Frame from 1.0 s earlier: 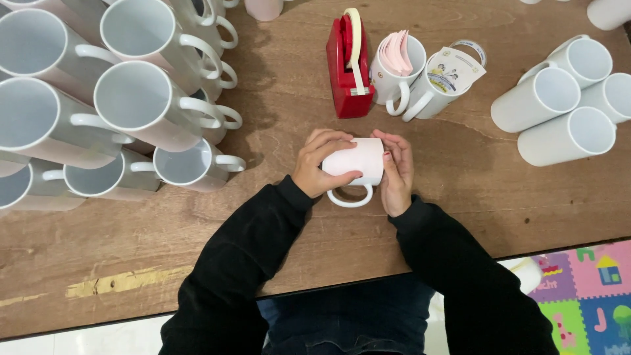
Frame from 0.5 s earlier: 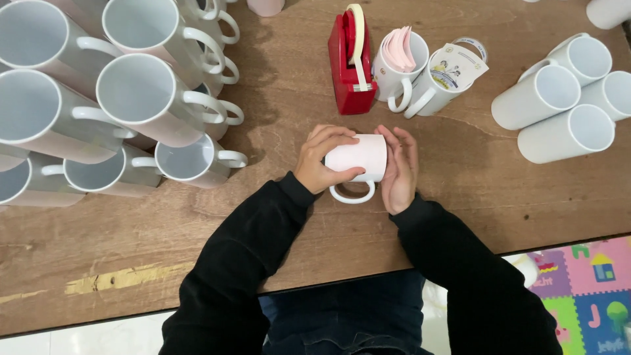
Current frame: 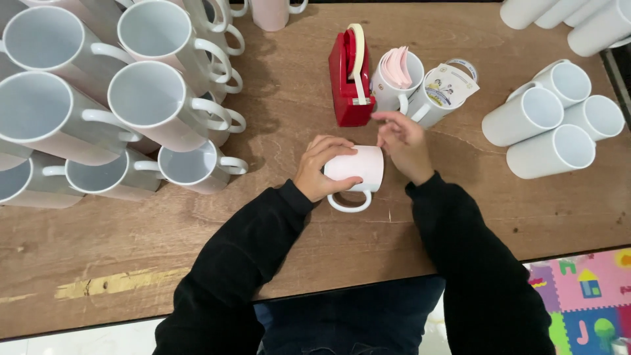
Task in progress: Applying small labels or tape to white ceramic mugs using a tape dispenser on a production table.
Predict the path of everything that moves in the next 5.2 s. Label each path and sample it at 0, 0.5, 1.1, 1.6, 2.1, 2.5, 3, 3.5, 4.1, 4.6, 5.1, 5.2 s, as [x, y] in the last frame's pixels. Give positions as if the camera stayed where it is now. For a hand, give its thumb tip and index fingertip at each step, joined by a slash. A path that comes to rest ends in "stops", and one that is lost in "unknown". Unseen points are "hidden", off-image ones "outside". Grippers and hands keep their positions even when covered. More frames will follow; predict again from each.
small piece of cream tape: hidden [360, 93] [362, 109] [367, 151] [358, 155] [355, 157] [354, 157] hidden hidden hidden hidden hidden
left hand: [363, 179]/[355, 152] [361, 179]/[354, 152] [361, 178]/[354, 152] [361, 194]/[357, 169] [360, 194]/[356, 169] [360, 194]/[355, 169] [359, 198]/[354, 172] [359, 200]/[354, 176] [361, 163]/[353, 138] stops
right hand: [382, 128]/[374, 117] [363, 95]/[362, 93] [366, 110]/[364, 111] [372, 150]/[369, 146] [357, 161]/[359, 153] [353, 155]/[369, 127] [353, 154]/[356, 134] [353, 169]/[349, 142] [373, 157]/[376, 137] [366, 100]/[367, 94] [364, 105]/[361, 105] [361, 109]/[360, 110]

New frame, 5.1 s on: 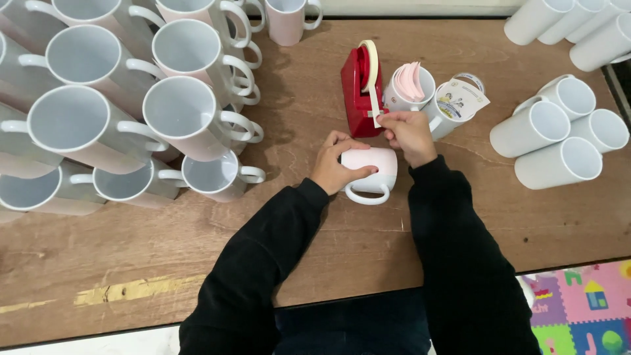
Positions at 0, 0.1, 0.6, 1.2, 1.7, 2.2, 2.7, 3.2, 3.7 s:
small piece of cream tape: [378, 119] [375, 124] [393, 133] [386, 146] [382, 163] [375, 174] [372, 168] hidden hidden
left hand: [376, 170]/[368, 148] [375, 171]/[368, 148] [375, 171]/[367, 148] [367, 171]/[355, 143] [367, 170]/[356, 145] stops
right hand: [380, 119]/[377, 118] [377, 122]/[376, 123] [395, 132]/[395, 130] [385, 143]/[386, 142] [381, 164]/[383, 160] [379, 177]/[385, 172] [369, 162]/[380, 150] [369, 169]/[379, 150] [367, 198]/[377, 147]

